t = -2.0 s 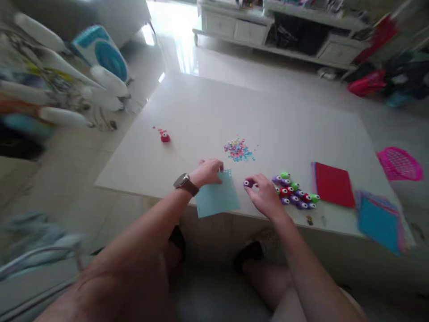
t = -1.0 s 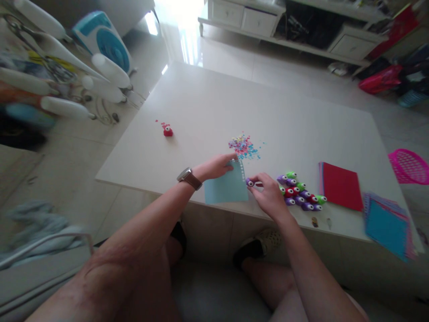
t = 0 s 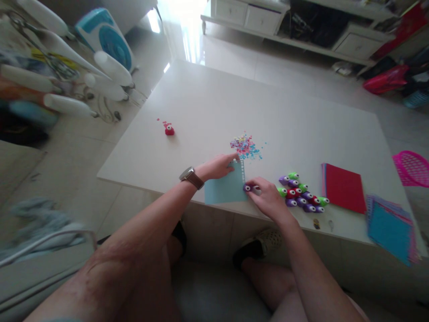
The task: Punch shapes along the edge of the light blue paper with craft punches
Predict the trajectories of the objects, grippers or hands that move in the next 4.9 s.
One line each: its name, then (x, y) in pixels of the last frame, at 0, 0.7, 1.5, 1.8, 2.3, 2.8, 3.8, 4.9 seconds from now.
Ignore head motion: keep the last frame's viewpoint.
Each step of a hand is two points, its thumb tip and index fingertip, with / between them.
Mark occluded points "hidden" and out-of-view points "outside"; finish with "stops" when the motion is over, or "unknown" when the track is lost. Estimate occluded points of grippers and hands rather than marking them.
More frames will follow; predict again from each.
purple craft punch: (248, 188) (247, 190) (244, 189) (244, 189) (251, 185) (272, 187) (272, 185) hidden
red craft punch: (170, 130) (170, 130) (170, 130) (170, 130) (170, 130) (170, 130) (170, 130) (237, 162)
left hand: (231, 169)/(239, 163) (235, 188)/(233, 181) (247, 187)/(234, 183) (246, 189)/(235, 181) (237, 183)/(235, 180) (235, 184)/(235, 180) (238, 170)/(235, 170) (240, 164)/(240, 157)
right hand: (248, 190)/(245, 188) (247, 189)/(245, 190) (243, 188)/(246, 190) (242, 189)/(247, 190) (250, 188)/(248, 183) (267, 187)/(263, 184) (264, 186)/(265, 187) (250, 182)/(250, 176)

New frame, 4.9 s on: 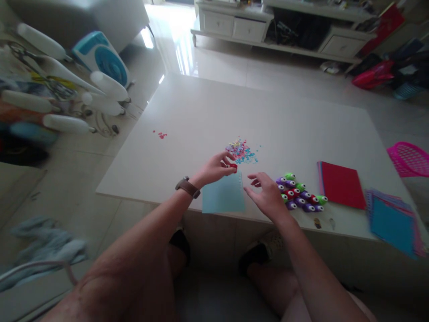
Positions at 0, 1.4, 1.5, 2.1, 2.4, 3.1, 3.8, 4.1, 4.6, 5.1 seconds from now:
red craft punch: (233, 167) (254, 182) (254, 182) (249, 187) (248, 189) (244, 194) stops
left hand: (236, 169)/(235, 162) (227, 172)/(235, 167) (227, 172)/(235, 165) (226, 172)/(236, 164) (226, 171)/(236, 163) (237, 194)/(233, 189) (236, 196)/(234, 189) (247, 196)/(235, 189) stops
right hand: (246, 186)/(246, 180) (251, 188)/(252, 180) (249, 188)/(251, 181) (248, 192)/(247, 186) (248, 193)/(246, 188) (243, 197)/(242, 190) (241, 193)/(242, 193) (240, 193)/(246, 192) (240, 194)/(252, 195) (244, 194)/(250, 194)

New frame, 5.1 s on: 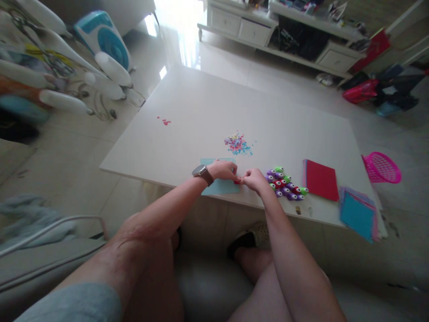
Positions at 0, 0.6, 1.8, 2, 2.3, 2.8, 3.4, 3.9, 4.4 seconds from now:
red craft punch: (238, 181) (238, 181) (235, 181) (236, 181) (236, 181) (240, 180) (256, 181) hidden hidden
left hand: (241, 182)/(233, 177) (241, 181)/(232, 177) (237, 181)/(231, 176) (237, 181)/(231, 175) (237, 182)/(232, 175) (225, 180)/(231, 175) (224, 179)/(230, 176) unknown
right hand: (238, 182)/(243, 182) (239, 182)/(243, 181) (233, 181)/(239, 182) (234, 182)/(239, 182) (234, 182)/(239, 182) (240, 180)/(240, 174) (250, 182)/(248, 177) (246, 173)/(242, 166) (243, 179)/(239, 175)

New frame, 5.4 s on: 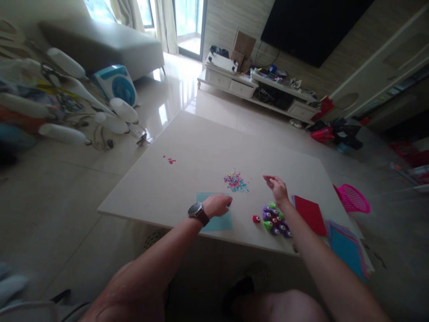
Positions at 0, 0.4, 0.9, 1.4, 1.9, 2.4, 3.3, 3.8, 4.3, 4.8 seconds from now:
right hand: (268, 180)/(264, 178) outside/(291, 299) outside outside/(294, 301) outside/(294, 300) outside/(294, 299) outside/(296, 301) outside/(297, 301) outside/(298, 303) outside/(299, 305)

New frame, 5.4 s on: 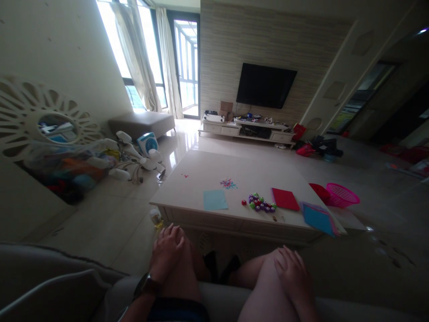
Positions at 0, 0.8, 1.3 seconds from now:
right hand: (279, 259)/(278, 250) (272, 256)/(277, 249) (271, 264)/(269, 256)

